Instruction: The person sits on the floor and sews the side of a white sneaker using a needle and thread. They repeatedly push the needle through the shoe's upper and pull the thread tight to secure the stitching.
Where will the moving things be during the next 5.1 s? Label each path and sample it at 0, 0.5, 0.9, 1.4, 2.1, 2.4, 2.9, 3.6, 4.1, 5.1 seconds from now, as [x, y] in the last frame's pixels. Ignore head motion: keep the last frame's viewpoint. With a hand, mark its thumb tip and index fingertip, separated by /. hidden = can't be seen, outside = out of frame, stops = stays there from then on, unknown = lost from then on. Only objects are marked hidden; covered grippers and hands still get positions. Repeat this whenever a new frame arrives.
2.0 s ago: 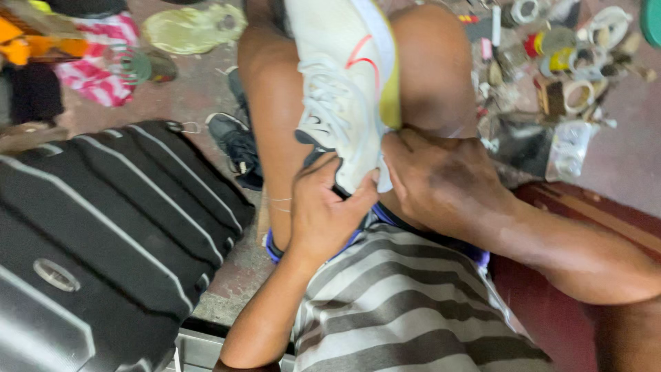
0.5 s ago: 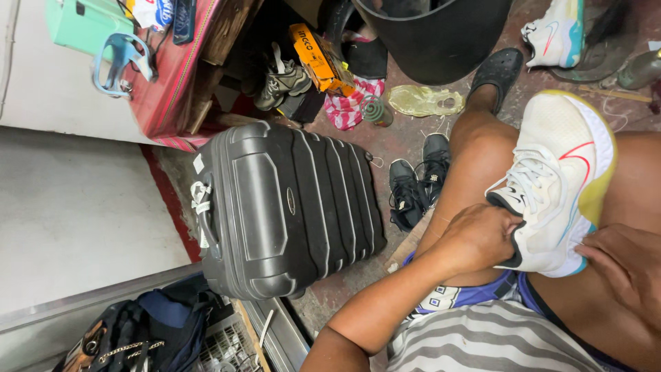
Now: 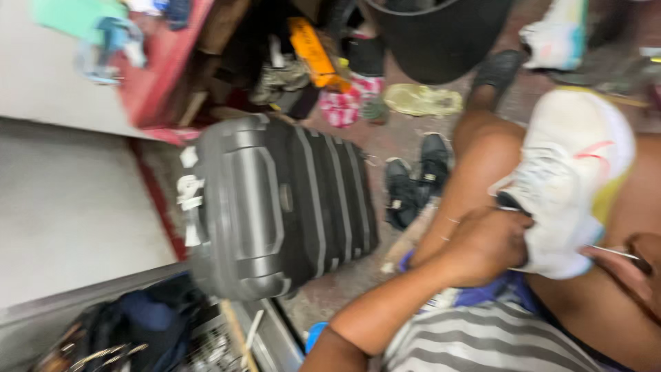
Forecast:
white sneaker with red swoosh: [568, 181] [543, 156] [545, 151] [551, 147] [552, 151] [565, 151] [532, 161] [525, 165] [523, 162] [535, 162]
brass-handled stitching awl: [632, 258] [647, 269] [629, 256] [608, 262] [591, 276] [585, 281] [599, 258] [588, 250] [591, 255] [597, 209]
white sewing thread: hidden [588, 234] [632, 226] [631, 227] [596, 221] [605, 220] [600, 214] [585, 219] [591, 224] hidden
left hand: [518, 245]/[525, 235] [521, 247]/[521, 228] [575, 239]/[577, 229] [540, 239]/[556, 206] [573, 269]/[575, 181] [587, 263]/[590, 181] [453, 230]/[435, 222] [493, 228]/[493, 206] [479, 221]/[468, 224] [502, 242]/[498, 211]
right hand: [546, 233]/[571, 228] [603, 255]/[649, 270] [595, 244]/[635, 255] [571, 252]/[592, 245] outside [595, 283]/[589, 259] [535, 267]/[581, 221] [527, 265]/[601, 195] [560, 249]/[579, 246] [596, 209]/[587, 217]

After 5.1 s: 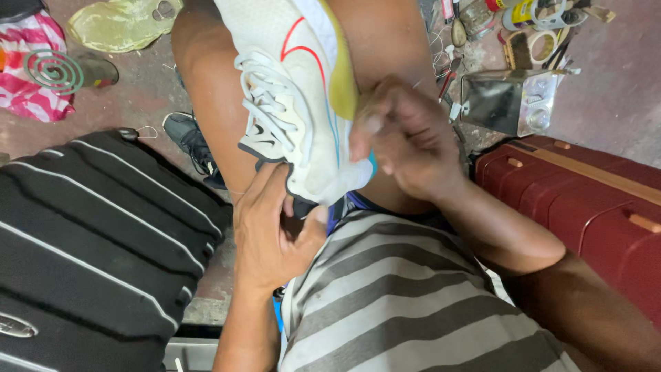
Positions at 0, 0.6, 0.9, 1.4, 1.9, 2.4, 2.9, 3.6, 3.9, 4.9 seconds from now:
white sneaker with red swoosh: [299, 93] [291, 95] [291, 91] [296, 85] [313, 95] [313, 88] [298, 103] [300, 101] [300, 95] [298, 90]
brass-handled stitching awl: [380, 124] [415, 167] [414, 165] [408, 152] [402, 138] [400, 136] [388, 151] [388, 144] [390, 143] [388, 135]
white sewing thread: hidden [423, 111] [423, 111] [423, 111] [224, 217] [264, 226] [309, 186] [364, 136] [363, 140] [356, 147]
left hand: [322, 209]/[300, 175] [332, 174]/[328, 165] [336, 172]/[329, 164] [342, 165]/[333, 156] [219, 221]/[192, 207] [270, 198]/[287, 203] [304, 181]/[299, 183] [314, 176]/[296, 188] [307, 174]/[298, 176] [313, 177]/[311, 175]
right hand: [378, 128]/[377, 136] [388, 164]/[372, 146] [391, 159]/[373, 142] [356, 143]/[369, 142] [382, 147]/[377, 137] [370, 140]/[374, 135] [357, 160]/[370, 144] [360, 156]/[408, 142] [359, 151]/[405, 141] [368, 153]/[412, 138]

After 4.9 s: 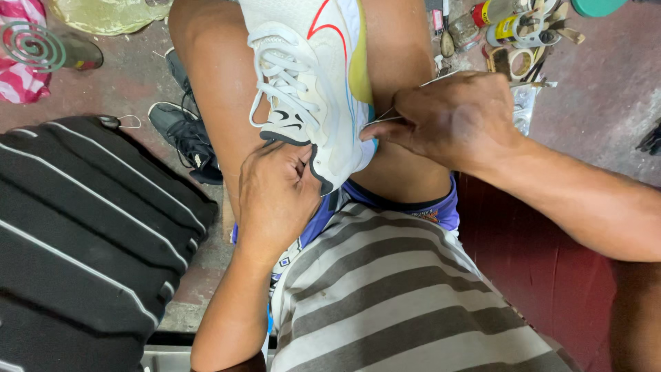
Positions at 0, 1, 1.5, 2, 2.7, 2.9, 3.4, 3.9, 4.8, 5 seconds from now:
white sneaker with red swoosh: [310, 72] [321, 53] [307, 53] [316, 57] [318, 78] [326, 77] [322, 73] [319, 70] [317, 66] [326, 64]
brass-handled stitching awl: [398, 121] [428, 138] [446, 149] [451, 142] [458, 132] [413, 139] [400, 126] [415, 132] [388, 123] [426, 102]
white sewing thread: [380, 117] [398, 137] [410, 150] [391, 108] [409, 122] [389, 118] [388, 108] [399, 127] [418, 66] [422, 76]
left hand: [323, 155]/[321, 154] [378, 131]/[385, 118] [403, 157]/[412, 80] [426, 160]/[403, 68] [285, 183]/[253, 156] [283, 191]/[266, 218] [293, 178]/[290, 157] [307, 159]/[296, 182] [323, 176]/[313, 171] [353, 169]/[325, 144]
right hand: [377, 138]/[421, 125] [402, 176]/[408, 120] [410, 159]/[416, 150] [564, 31]/[563, 35] [436, 156]/[430, 87] [365, 178]/[382, 96] [356, 168]/[383, 67] [382, 147]/[396, 108] [352, 107]/[361, 116] [405, 94]/[401, 104]

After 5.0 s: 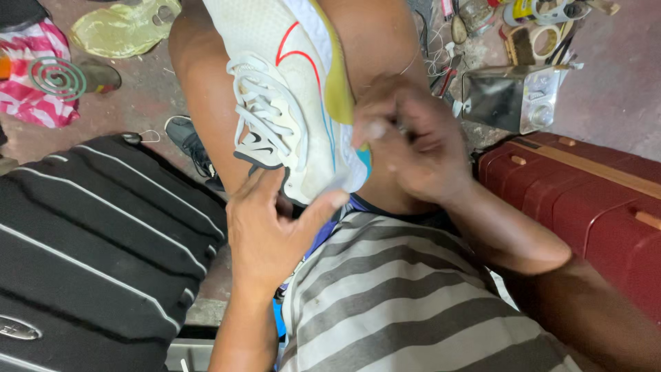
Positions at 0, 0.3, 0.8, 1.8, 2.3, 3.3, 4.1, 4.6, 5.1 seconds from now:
white sneaker with red swoosh: [294, 93] [297, 94] [295, 94] [307, 101] [310, 102] [302, 104] [300, 106] [299, 103] [297, 101]
brass-handled stitching awl: [395, 126] [434, 107] [412, 159] [406, 128] [409, 126] [400, 142] [387, 138] hidden hidden
white sewing thread: [394, 95] [402, 107] [401, 100] [261, 192] [274, 214] [383, 167] [377, 166] stops
left hand: [330, 193]/[301, 170] [332, 169]/[334, 158] [330, 170]/[330, 155] [215, 213]/[220, 215] [243, 236]/[247, 236] [327, 165]/[320, 150] [311, 168]/[304, 177] [309, 174]/[300, 187] [306, 172]/[299, 185]
right hand: [371, 120]/[371, 128] [446, 117]/[429, 111] [386, 150]/[371, 137] [381, 137]/[382, 126] [389, 132]/[383, 123] [368, 148]/[378, 134] [362, 157]/[397, 135] [388, 146]/[377, 122] [371, 148]/[381, 134]

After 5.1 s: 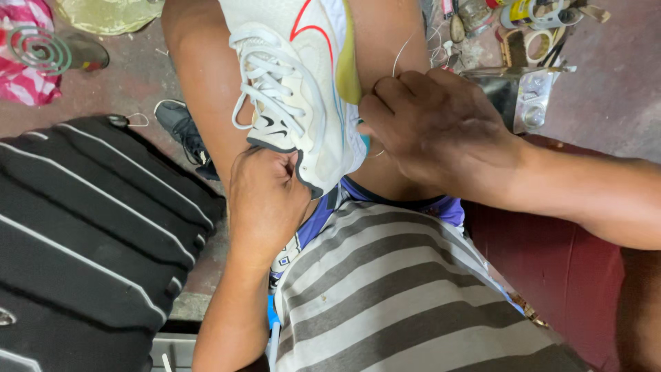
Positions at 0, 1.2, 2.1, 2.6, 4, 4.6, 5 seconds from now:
white sneaker with red swoosh: [302, 81] [314, 54] [310, 54] [309, 57] [311, 89] [310, 87] [301, 86]
brass-handled stitching awl: hidden hidden [438, 152] [542, 36] [399, 131] [458, 139] [419, 130]
white sewing thread: [380, 152] [399, 110] [392, 151] [377, 107] [240, 195] [385, 125] [383, 127]
left hand: [308, 155]/[300, 169] [382, 129]/[388, 105] [393, 157]/[398, 64] [399, 161]/[375, 45] [160, 223]/[161, 257] [306, 179]/[291, 184] [287, 187]/[276, 193]
right hand: [377, 132]/[388, 118] [404, 134]/[429, 117] [392, 162]/[398, 148] [541, 2]/[523, 10] [347, 166]/[372, 89] [410, 176]/[419, 74] [389, 137]/[406, 122]

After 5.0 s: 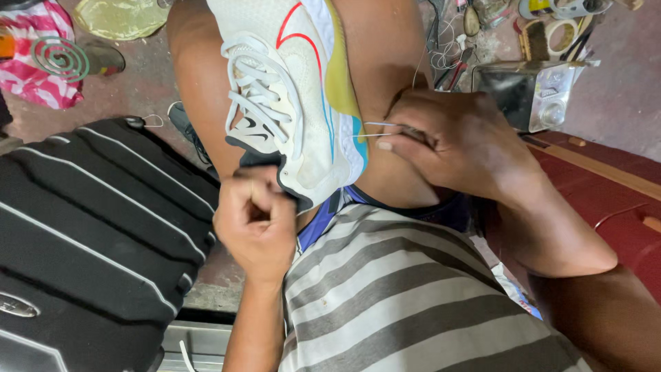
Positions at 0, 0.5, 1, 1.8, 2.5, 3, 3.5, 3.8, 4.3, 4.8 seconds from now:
white sneaker with red swoosh: [291, 88] [295, 89] [297, 86] [297, 88] [301, 91] [309, 102] [322, 103] [307, 95] [304, 98] [307, 91]
brass-handled stitching awl: [411, 131] [367, 140] [381, 110] [425, 143] [412, 137] [403, 133] [417, 125] [406, 124] hidden hidden
white sewing thread: [372, 129] [374, 65] [382, 50] [382, 50] [382, 50] [279, 187] [288, 202] [289, 205] hidden hidden
left hand: [280, 188]/[267, 194] [304, 187]/[287, 196] [331, 202]/[288, 176] [329, 169]/[329, 148] [340, 172]/[335, 168] [259, 211]/[261, 208] [281, 222]/[272, 219] [282, 190]/[295, 189] [326, 163]/[323, 164] [319, 161]/[314, 188]
right hand: [381, 138]/[398, 123] [329, 130]/[341, 136] [374, 105]/[374, 115] [400, 140]/[379, 123] [396, 148]/[384, 134] [376, 139]/[385, 131] [391, 132]/[391, 119] [375, 138]/[378, 123] [371, 141]/[384, 129] [375, 145]/[398, 124]

